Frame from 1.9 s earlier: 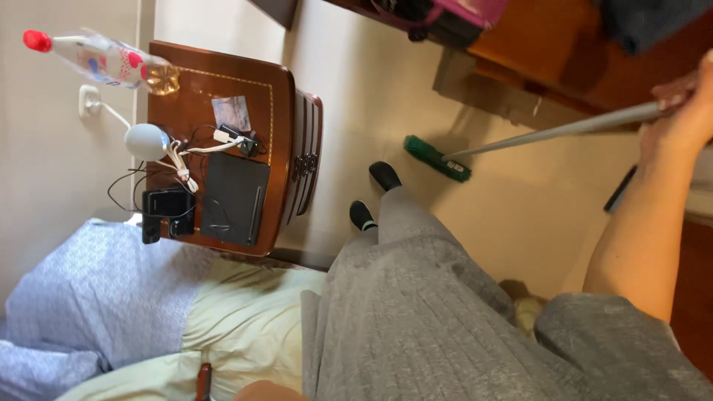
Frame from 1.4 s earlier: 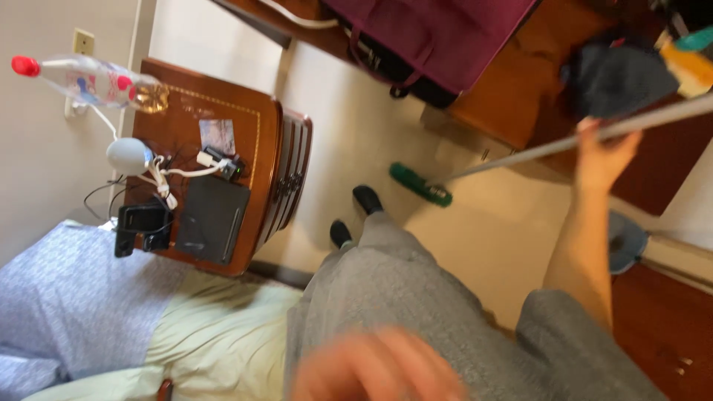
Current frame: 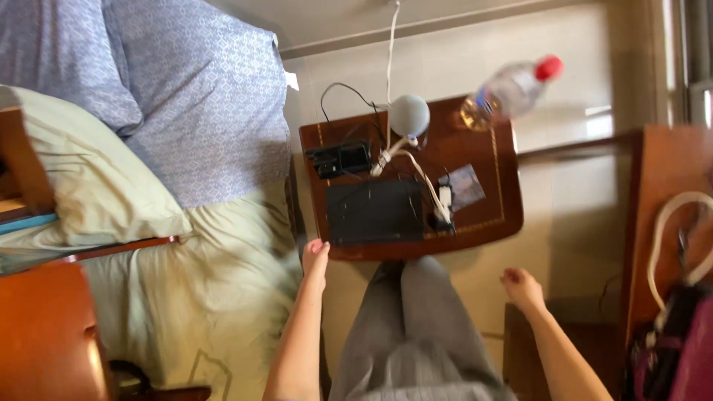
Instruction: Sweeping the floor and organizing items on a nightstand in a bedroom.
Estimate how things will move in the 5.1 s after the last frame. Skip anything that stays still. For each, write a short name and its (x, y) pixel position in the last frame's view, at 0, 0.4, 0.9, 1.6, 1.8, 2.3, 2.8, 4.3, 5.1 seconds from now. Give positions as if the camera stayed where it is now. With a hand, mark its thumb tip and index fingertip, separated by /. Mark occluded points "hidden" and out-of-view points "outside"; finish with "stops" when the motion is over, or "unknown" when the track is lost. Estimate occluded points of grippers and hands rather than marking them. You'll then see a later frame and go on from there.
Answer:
dark wooden nightstand: (410, 178) (415, 177) (417, 159) (411, 117) (410, 100) (406, 74) (410, 61) (388, 57) (388, 57)
left hand: (328, 243)/(325, 241) (346, 231)/(311, 225) (319, 179)/(315, 191) (310, 128)/(306, 141) (305, 106)/(301, 117) (299, 72)/(294, 86) (306, 65)/(300, 78) (346, 155)/(339, 160) (440, 323)/(439, 320)
right hand: (502, 276)/(508, 271) (525, 182)/(528, 187) (526, 139)/(514, 140) (524, 97)/(520, 103) (520, 87)/(517, 91) (519, 78)/(514, 81) (522, 45)/(518, 59) (325, 325)/(324, 321) outside

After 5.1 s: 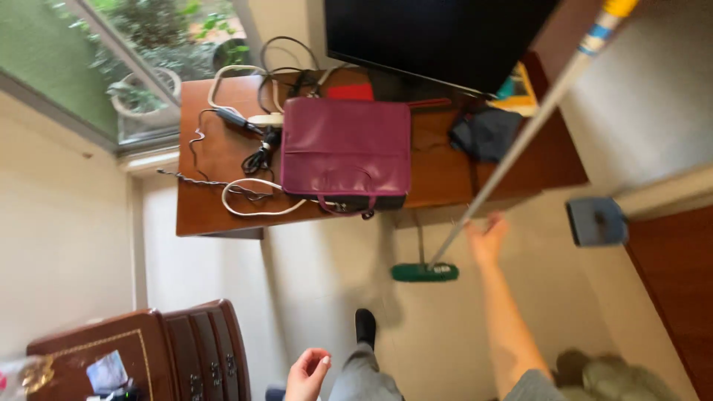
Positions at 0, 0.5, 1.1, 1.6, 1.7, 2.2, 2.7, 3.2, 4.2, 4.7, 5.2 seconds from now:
broom with green head and grey handle: (490, 187) (463, 226) outside outside outside outside outside outside outside (439, 352) (384, 389)
left hand: (328, 357)/(328, 355) (334, 332)/(334, 331) outside/(267, 396) outside outside outside outside outside (370, 382)/(365, 378) (444, 319)/(440, 317) (409, 359)/(401, 341)
right hand: (466, 223)/(489, 218) (474, 181)/(488, 194) outside outside outside outside outside outside outside (474, 397)/(494, 397) outside

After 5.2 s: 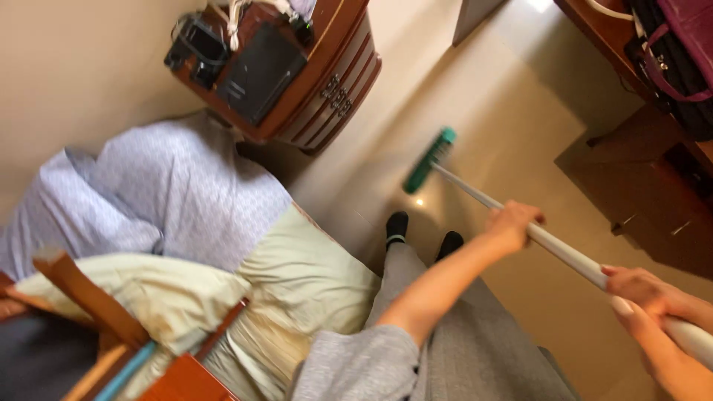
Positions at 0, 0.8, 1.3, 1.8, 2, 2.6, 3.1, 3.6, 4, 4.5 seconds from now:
broom with green head and grey handle: (524, 227) (511, 233) (648, 308) (632, 301) (599, 267) (452, 54) outside outside outside outside
left hand: (525, 239)/(539, 223) (488, 231)/(493, 229) (610, 310)/(617, 304) (592, 295)/(600, 287) (584, 261)/(576, 259) (481, 87)/(472, 84) outside outside outside outside
right hand: (611, 300)/(630, 332) (565, 283)/(571, 305) outside outside outside (494, 77)/(524, 90) outside outside outside outside

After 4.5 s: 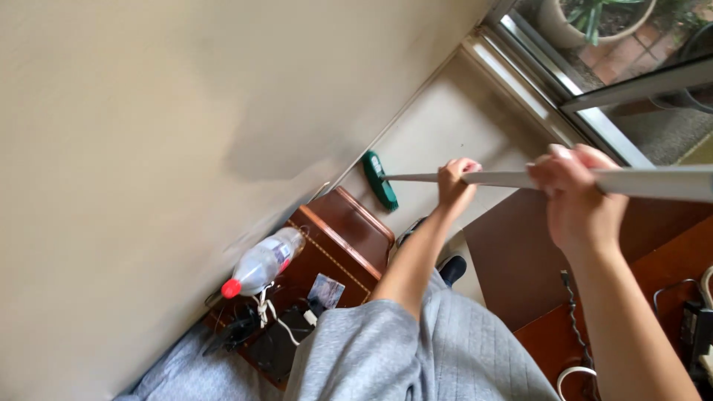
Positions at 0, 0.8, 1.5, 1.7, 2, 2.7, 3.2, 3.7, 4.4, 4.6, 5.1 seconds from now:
broom with green head and grey handle: (468, 177) (539, 236) (576, 101) (576, 138) (558, 193) (581, 259) (588, 245) (563, 288) (564, 273) (538, 298) outside
left hand: (474, 167)/(477, 169) (547, 244)/(541, 245) (563, 109)/(563, 114) (564, 147)/(561, 149) (540, 208)/(545, 207) (538, 268)/(545, 271) (552, 253)/(551, 250) (526, 295)/(526, 295) (537, 268)/(541, 267) (512, 285)/(516, 284) (462, 378)/(468, 380)
right hand: (557, 153)/(562, 185) (696, 336)/(660, 351) (694, 136)/(693, 175) (694, 195)/(696, 233) (661, 289)/(636, 305) outside (656, 357)/(623, 353) outside (606, 382)/(584, 389) outside outside

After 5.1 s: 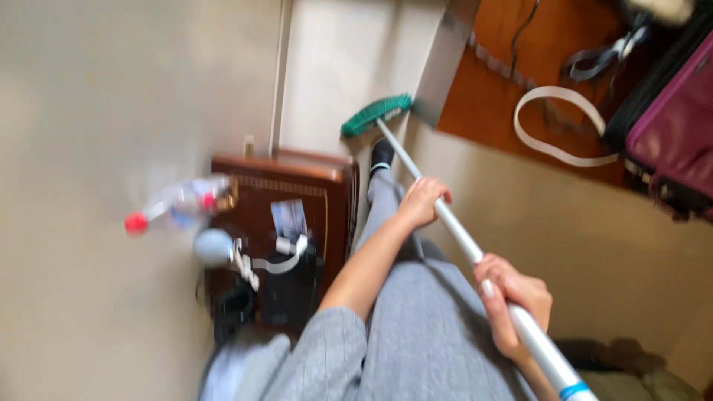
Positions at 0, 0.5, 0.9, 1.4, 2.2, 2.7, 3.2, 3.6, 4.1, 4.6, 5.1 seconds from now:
broom with green head and grey handle: (437, 204) (451, 233) (455, 231) (418, 205) (340, 176) (466, 254) (596, 334) (623, 345) (594, 339) (495, 255) (399, 119)
left hand: (440, 204)/(446, 201) (475, 243)/(480, 234) (493, 249)/(497, 216) (457, 222)/(458, 202) (361, 177)/(361, 173) (461, 247)/(462, 246) (572, 322)/(567, 318) (600, 346)/(594, 339) (570, 334)/(574, 332) (516, 274)/(517, 271) (423, 111)/(416, 110)
right hand: (487, 283)/(495, 303) (526, 341)/(524, 364) (556, 362)/(552, 379) (525, 347)/(516, 364) (362, 259)/(369, 273) (536, 379)/(543, 400) outside outside outside unknown

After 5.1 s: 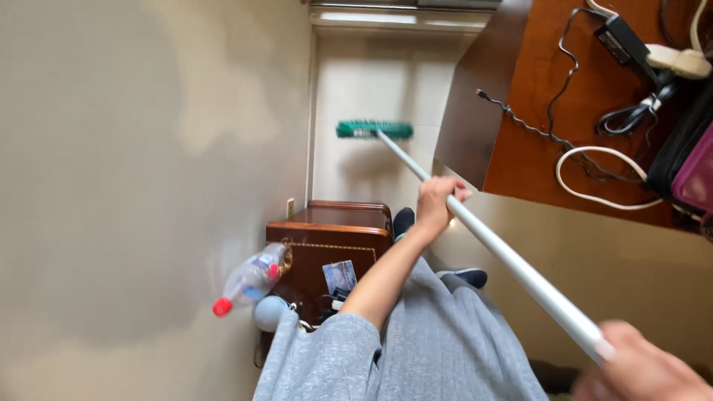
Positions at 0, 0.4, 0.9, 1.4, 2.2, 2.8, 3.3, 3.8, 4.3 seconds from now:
broom with green head and grey handle: (448, 200) (446, 156) (453, 181) (437, 206) (446, 179) (452, 265) (432, 258) (474, 285) (654, 383)
left hand: (469, 193)/(462, 191) (467, 166)/(459, 159) (465, 199)/(467, 194) (438, 214)/(447, 210) (453, 193)/(456, 186) (458, 283)/(462, 282) (435, 252)/(434, 250) (456, 274)/(455, 272) (587, 354)/(590, 353)

